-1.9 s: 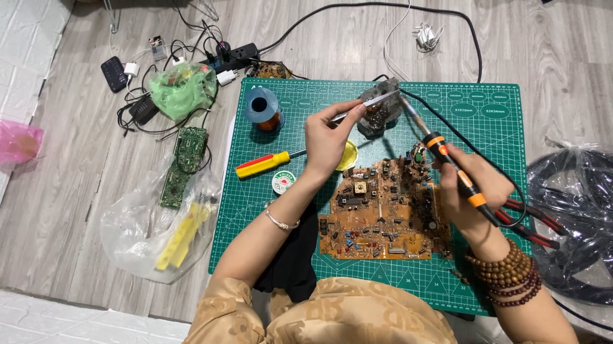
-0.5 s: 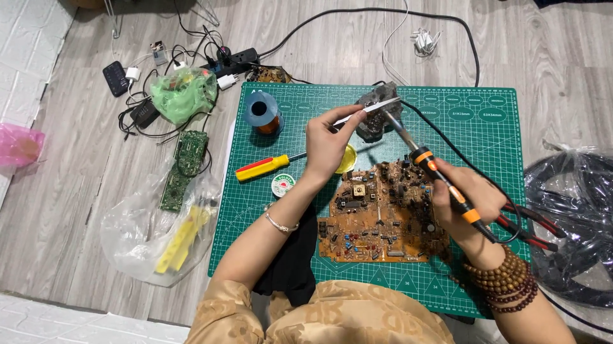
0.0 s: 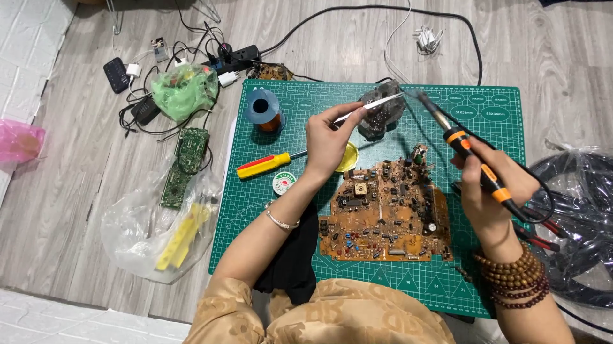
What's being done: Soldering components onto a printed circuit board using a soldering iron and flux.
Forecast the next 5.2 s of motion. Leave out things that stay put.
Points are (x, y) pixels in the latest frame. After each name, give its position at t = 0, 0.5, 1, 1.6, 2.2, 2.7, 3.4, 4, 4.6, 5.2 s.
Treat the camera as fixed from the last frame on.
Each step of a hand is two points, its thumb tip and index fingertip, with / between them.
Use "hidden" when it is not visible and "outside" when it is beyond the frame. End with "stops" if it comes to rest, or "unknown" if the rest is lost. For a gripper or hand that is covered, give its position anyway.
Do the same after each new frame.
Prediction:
black and orange soldering iron: (469, 157) (446, 164) (448, 165) (444, 163) (467, 155) (457, 155) (432, 168) (452, 157) (433, 173) (448, 159)
right hand: (468, 155)/(469, 138) (447, 167)/(447, 149) (451, 167)/(453, 149) (450, 167)/(451, 150) (468, 156)/(468, 139) (456, 159)/(459, 141) (435, 171)/(437, 157) (449, 161)/(453, 145) (434, 175)/(436, 156) (445, 165)/(449, 149)

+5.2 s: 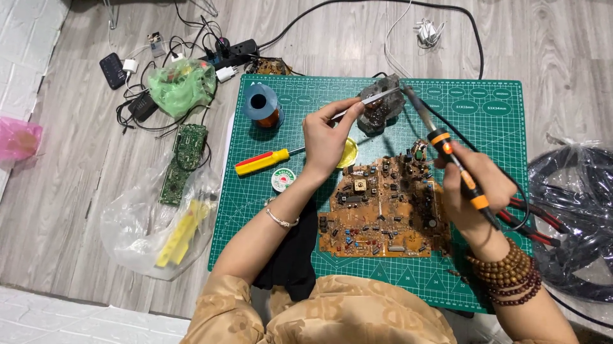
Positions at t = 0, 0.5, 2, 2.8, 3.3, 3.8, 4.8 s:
black and orange soldering iron: (450, 156) (426, 168) (444, 165) (443, 165) (461, 157) (446, 161) (470, 149)
right hand: (447, 161)/(451, 145) (428, 171)/(432, 156) (448, 168)/(450, 150) (447, 168)/(448, 151) (460, 159)/(461, 142) (447, 166)/(449, 147) (471, 152)/(471, 135)

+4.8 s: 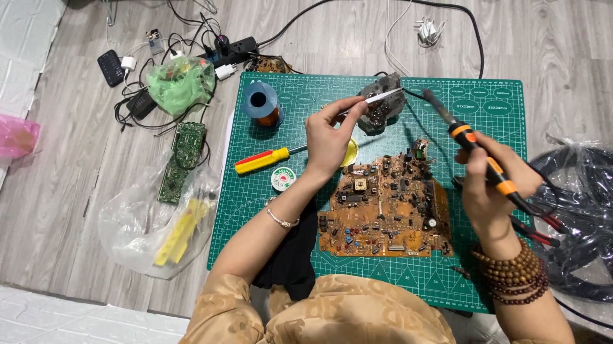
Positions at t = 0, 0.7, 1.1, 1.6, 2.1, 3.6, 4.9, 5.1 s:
black and orange soldering iron: (472, 148) (473, 154) (465, 150) (458, 160) (463, 156) (455, 156) (468, 158) (464, 163)
metal tweezers: (368, 101) (369, 103) (372, 104) (370, 105) (378, 110) (387, 115) (378, 107) (369, 103)
left hand: (363, 109)/(365, 98) (365, 109)/(367, 100) (367, 111)/(369, 102) (366, 110)/(367, 101) (376, 116)/(377, 107) (384, 122)/(384, 111) (373, 114)/(376, 103) (364, 108)/(369, 96)
right hand: (474, 151)/(474, 134) (482, 159)/(477, 139) (472, 155)/(468, 138) (467, 164)/(461, 147) (471, 159)/(468, 142) (457, 160)/(458, 143) (478, 159)/(477, 142) (474, 164)/(473, 148)

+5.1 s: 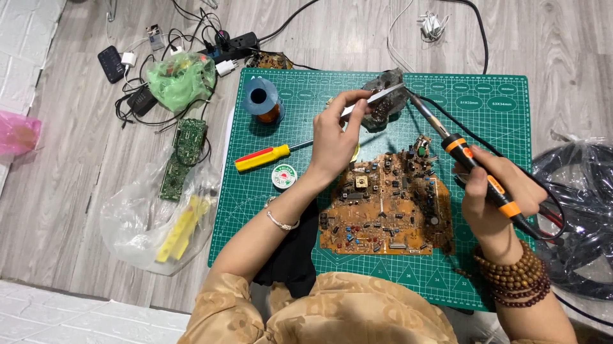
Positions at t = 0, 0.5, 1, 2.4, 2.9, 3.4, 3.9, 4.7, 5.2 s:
black and orange soldering iron: (466, 161) (463, 161) (472, 156) (473, 149) (475, 151) (473, 139) (498, 134) (486, 140) (514, 123)
metal tweezers: (370, 100) (376, 88) (378, 96) (388, 105) (383, 100) (384, 96) (382, 99) (382, 100) (382, 104)
left hand: (364, 105)/(370, 93) (364, 109)/(369, 91) (370, 111)/(374, 122) stops
right hand: (477, 162)/(476, 145) (470, 164)/(471, 147) (484, 163)/(479, 141) (482, 152)/(477, 132) (485, 156)/(479, 135) (495, 140)/(481, 126) (526, 136)/(504, 125) (509, 142)/(489, 130) (543, 125)/(521, 109)

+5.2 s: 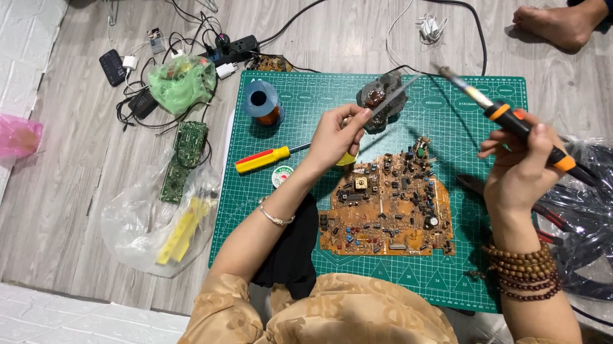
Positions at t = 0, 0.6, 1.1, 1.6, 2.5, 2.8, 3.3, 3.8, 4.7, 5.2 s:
black and orange soldering iron: (513, 124) (498, 127) (497, 127) (515, 120) (489, 132) (470, 135) (493, 124) (476, 137) (481, 143) (493, 128)
right hand: (542, 126)/(520, 111) (526, 130)/(508, 112) (524, 127)/(501, 115) (544, 124)/(519, 104) (518, 127)/(491, 119) (499, 130)/(473, 123) (524, 123)/(497, 112) (501, 136)/(482, 126) (498, 151)/(484, 130) (504, 133)/(497, 114)

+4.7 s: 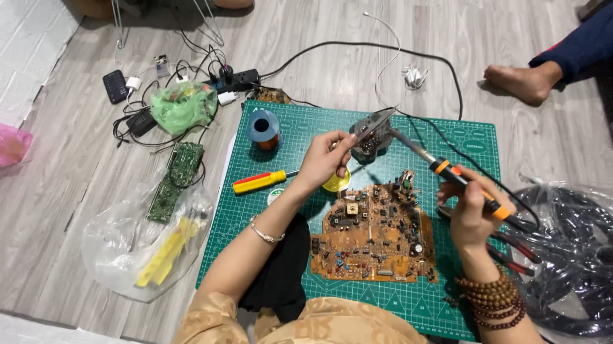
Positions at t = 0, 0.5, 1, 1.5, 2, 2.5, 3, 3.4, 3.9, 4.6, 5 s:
black and orange soldering iron: (455, 178) (464, 165) (446, 181) (442, 179) (476, 168) (490, 169) (442, 178) (465, 166) (485, 162) (486, 164) (481, 169)
metal tweezers: (365, 132) (365, 136) (363, 137) (366, 136) (365, 138) (359, 134) (361, 130) (360, 132) (366, 149) (305, 198) (303, 194)
left hand: (353, 140)/(357, 151) (351, 142)/(354, 152) (351, 144)/(354, 153) (355, 147)/(357, 157) (353, 147)/(357, 154) (349, 140)/(350, 133) (352, 141)/(352, 135) (350, 139)/(351, 135) (360, 149)/(359, 147) (296, 202)/(299, 193) (300, 200)/(298, 192)
right hand: (469, 185)/(457, 167) (473, 169)/(467, 154) (461, 185)/(449, 169) (457, 182)/(444, 167) (507, 169)/(482, 158) (517, 173)/(493, 158) (457, 183)/(444, 166) (480, 168)/(471, 154) (509, 167)/(493, 148) (515, 172)/(493, 154) (507, 175)/(485, 158)

